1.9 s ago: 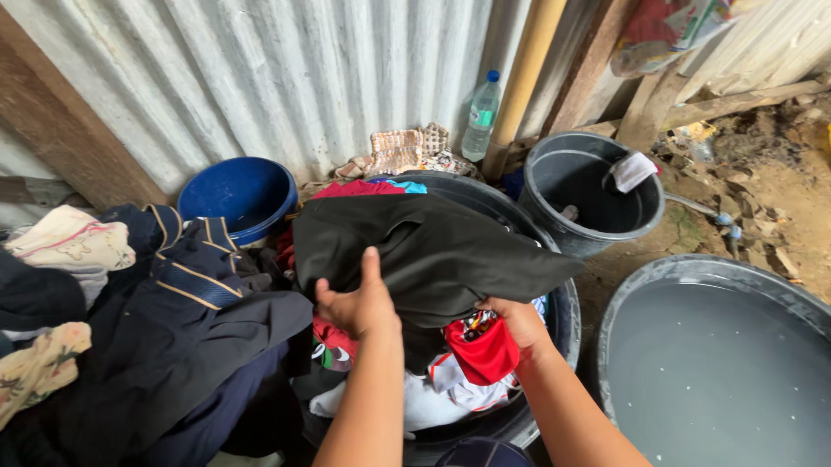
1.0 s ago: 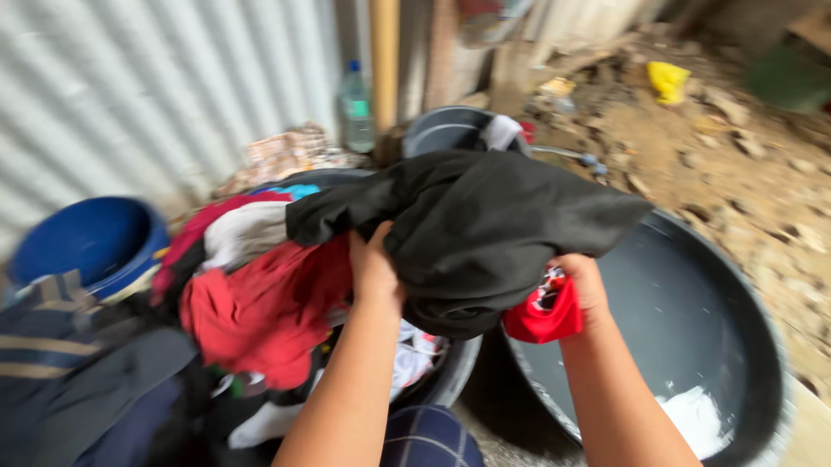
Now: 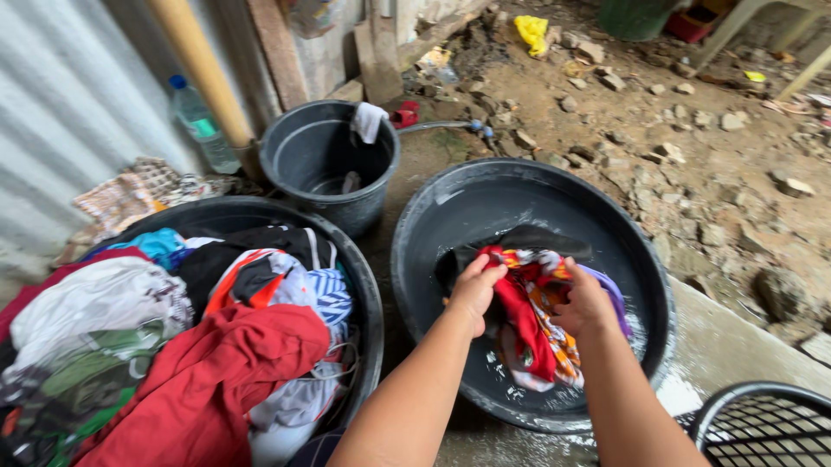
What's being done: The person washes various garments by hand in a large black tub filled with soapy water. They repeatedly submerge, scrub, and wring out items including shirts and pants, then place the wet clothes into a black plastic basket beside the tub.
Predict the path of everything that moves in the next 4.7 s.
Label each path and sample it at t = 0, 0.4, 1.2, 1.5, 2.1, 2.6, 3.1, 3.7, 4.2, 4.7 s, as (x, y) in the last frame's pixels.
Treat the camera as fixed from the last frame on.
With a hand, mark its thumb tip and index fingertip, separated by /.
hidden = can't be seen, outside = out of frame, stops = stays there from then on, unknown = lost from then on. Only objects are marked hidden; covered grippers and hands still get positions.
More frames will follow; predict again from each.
bundle of black satin and red patterned clothes: (532, 301) (492, 279) stops
plain red garment: (214, 383) (214, 383) (222, 378) (238, 344) (257, 384) (194, 357) (229, 363) (292, 325) (569, 314) (559, 331)
white and green printed jersey: (97, 337) (97, 337) (97, 337) (96, 335) (157, 318) (157, 287) (197, 289) (327, 192) (592, 186) (527, 242)
black garment with yellow print: hidden hidden outside outside outside outside (54, 380) (120, 299) (464, 219) (492, 216)
left hand: (504, 266)/(489, 255) (387, 255)/(370, 237) (256, 293)/(256, 294) (151, 344)/(62, 355) (232, 324)/(240, 317) (143, 358)/(58, 396) (160, 348)/(140, 358) (242, 235)/(227, 219) (529, 206)/(517, 186) (524, 265)/(507, 250)
right hand: (568, 259)/(569, 281) (388, 277)/(396, 260) (273, 313)/(272, 306) (264, 276)/(258, 263) (236, 276)/(223, 291) (192, 263)/(179, 238) (225, 287)/(221, 274) (340, 209)/(316, 187) (643, 213)/(617, 194) (573, 268)/(568, 265)

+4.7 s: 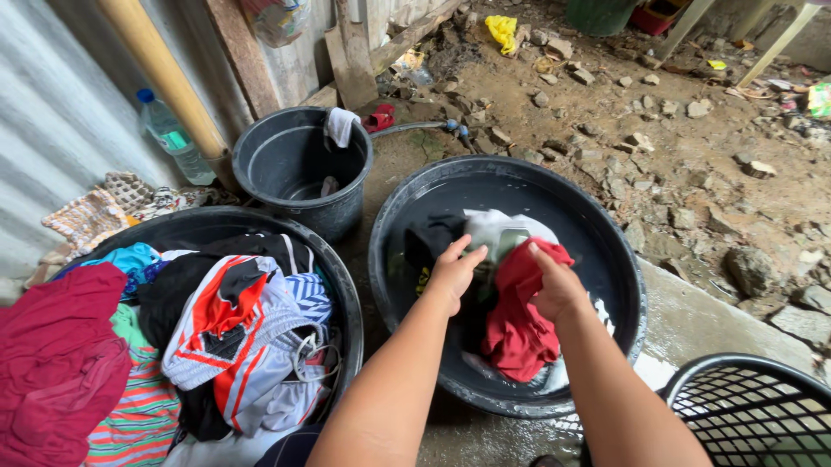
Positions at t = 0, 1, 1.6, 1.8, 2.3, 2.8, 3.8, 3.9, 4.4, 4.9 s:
plain red garment: (523, 309) (509, 280) (485, 284) (478, 297) (470, 352) (488, 304) (480, 316) (480, 316) (494, 330) (509, 281)
white and green printed jersey: (500, 236) (500, 236) (500, 236) (500, 236) (500, 236) (486, 225) (490, 214) (492, 217) (499, 230) (499, 230)
left hand: (485, 248)/(471, 236) (512, 331)/(518, 287) (463, 312)/(473, 285) (456, 318)/(461, 304) (472, 328)/(463, 316) (492, 300)/(481, 265) (469, 211)/(455, 208) (463, 222)/(456, 225) (474, 330)/(470, 338) (472, 273)/(494, 283)
right hand: (534, 247)/(531, 247) (516, 311)/(550, 285) (480, 313)/(497, 291) (476, 328)/(487, 319) (475, 315)/(483, 315) (495, 262)/(503, 242) (510, 260)/(522, 256) (483, 293)/(498, 289) (486, 348)/(493, 348) (539, 241)/(532, 244)

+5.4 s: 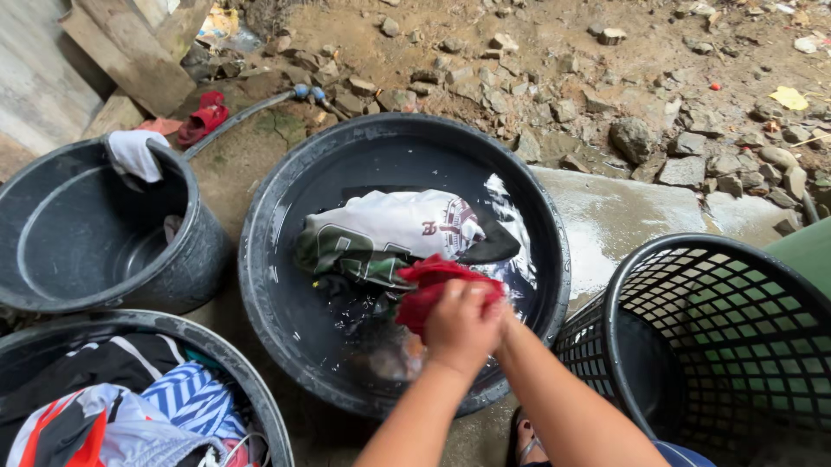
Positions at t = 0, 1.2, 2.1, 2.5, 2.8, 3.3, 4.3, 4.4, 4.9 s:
plain red garment: (441, 292) (400, 348) (431, 366) (444, 313) (425, 335) (404, 338) (451, 280) (435, 280) (423, 291)
left hand: (498, 301)/(487, 292) (398, 381)/(392, 366) (388, 387)/(383, 371) (334, 292)/(338, 272) (386, 303)/(390, 286) (416, 380)/(402, 356) (435, 271)/(438, 252) (414, 269)/(424, 255) (373, 274)/(421, 261)
right hand: (454, 272)/(446, 277) (418, 371)/(420, 365) (429, 325)/(436, 318) (504, 244)/(511, 231) (456, 309)/(458, 298) (430, 376)/(426, 365) (503, 272)/(450, 271) (477, 261)/(456, 260) (419, 298)/(415, 263)

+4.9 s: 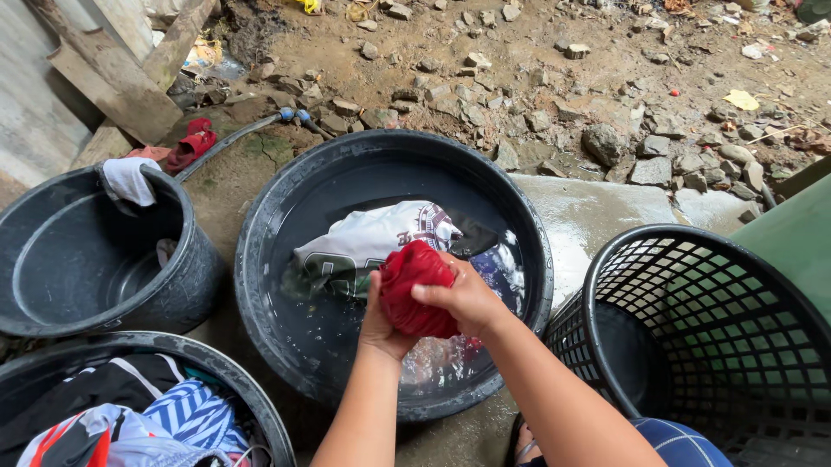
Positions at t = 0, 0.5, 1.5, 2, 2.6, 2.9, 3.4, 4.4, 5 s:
plain red garment: (418, 288) (426, 296) (639, 289) (577, 334) stops
white and green printed jersey: (367, 246) (367, 246) (367, 246) (367, 246) (379, 257) (388, 294) (400, 332) (403, 321) (398, 354)
left hand: (370, 273)/(414, 261) (409, 271)/(410, 267) (596, 255)/(605, 264) (570, 255)/(564, 255) (392, 336)/(381, 324) (405, 366)/(384, 369) (392, 397)/(380, 363) (413, 358)/(399, 336) (383, 383)/(380, 356)
right hand: (414, 291)/(408, 260) (432, 265)/(424, 271) (684, 258)/(688, 256) (604, 232)/(646, 219) (404, 311)/(389, 277) (426, 354)/(414, 325) (427, 346)/(425, 338) (440, 345)/(430, 328) (425, 377)/(432, 374)

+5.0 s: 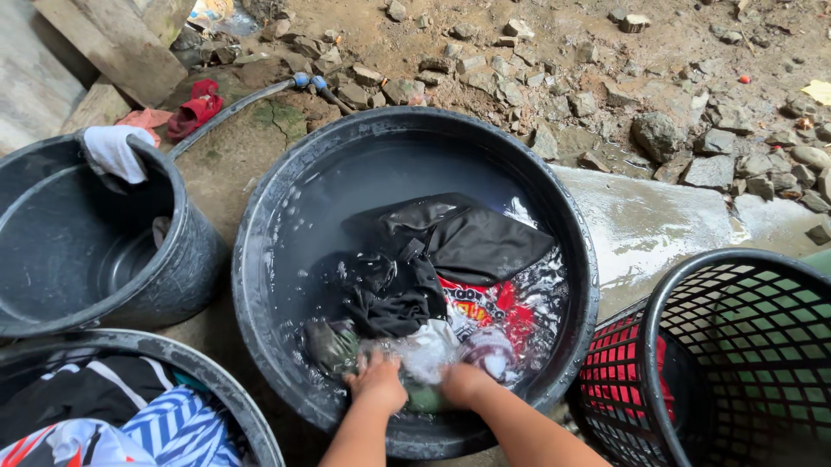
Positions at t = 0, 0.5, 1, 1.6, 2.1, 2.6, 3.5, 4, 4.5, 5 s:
white and green printed jersey: (415, 357) (450, 308) (461, 339) (398, 309) (393, 329) (466, 317) (433, 314) (431, 301) (461, 325) (492, 275)
left hand: (399, 392)/(397, 359) (416, 363)/(382, 307) (564, 359)/(534, 337) (421, 350)/(405, 307) (436, 409)/(398, 362) (366, 343)/(383, 332) (336, 325)/(335, 326) (395, 342)/(380, 308) (429, 404)/(424, 361) (459, 303)/(438, 276)
right hand: (442, 380)/(449, 376) (498, 238)/(487, 241) (483, 302)/(464, 304) (437, 354)/(441, 308) (449, 364)/(448, 362) (562, 242)/(562, 215) (484, 355)/(490, 350) (426, 342)/(428, 306) (466, 372)/(477, 354) (576, 302)/(580, 259)

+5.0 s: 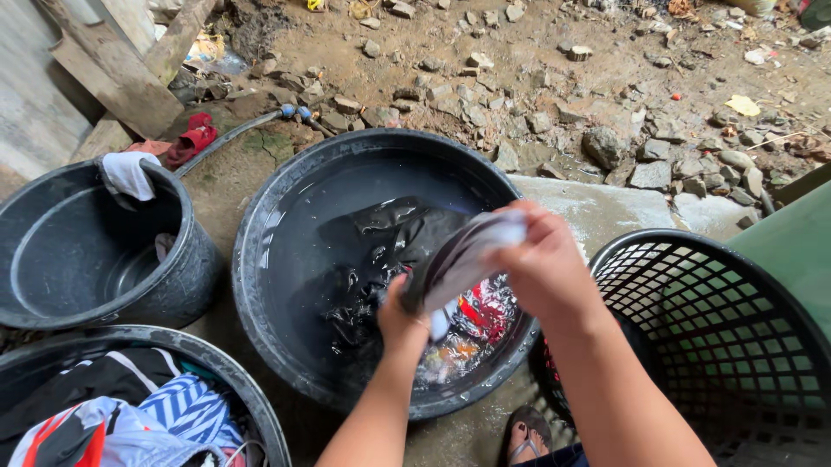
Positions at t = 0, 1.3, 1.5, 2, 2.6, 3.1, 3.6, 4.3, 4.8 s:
white and green printed jersey: (454, 266) (434, 265) (447, 269) (461, 270) (643, 278) (620, 320) stops
black garment with yellow print: (357, 311) (357, 311) (357, 311) (357, 311) (357, 311) (357, 311) (361, 306) (386, 332) (408, 312)
left hand: (427, 290)/(409, 269) (416, 263)/(413, 252) (437, 268)/(435, 256) (451, 261)/(454, 260) (617, 236)/(621, 245) (511, 262)/(516, 263) (392, 338)/(354, 316) (355, 333)/(354, 337) (360, 298)/(350, 315)
right hand: (494, 253)/(496, 225) (467, 245)/(449, 247) (470, 251)/(448, 259) (486, 250)/(467, 255) (728, 275)/(714, 264) (588, 243)/(591, 239) (383, 315)/(380, 293) (416, 374)/(425, 358) (437, 251)/(429, 255)

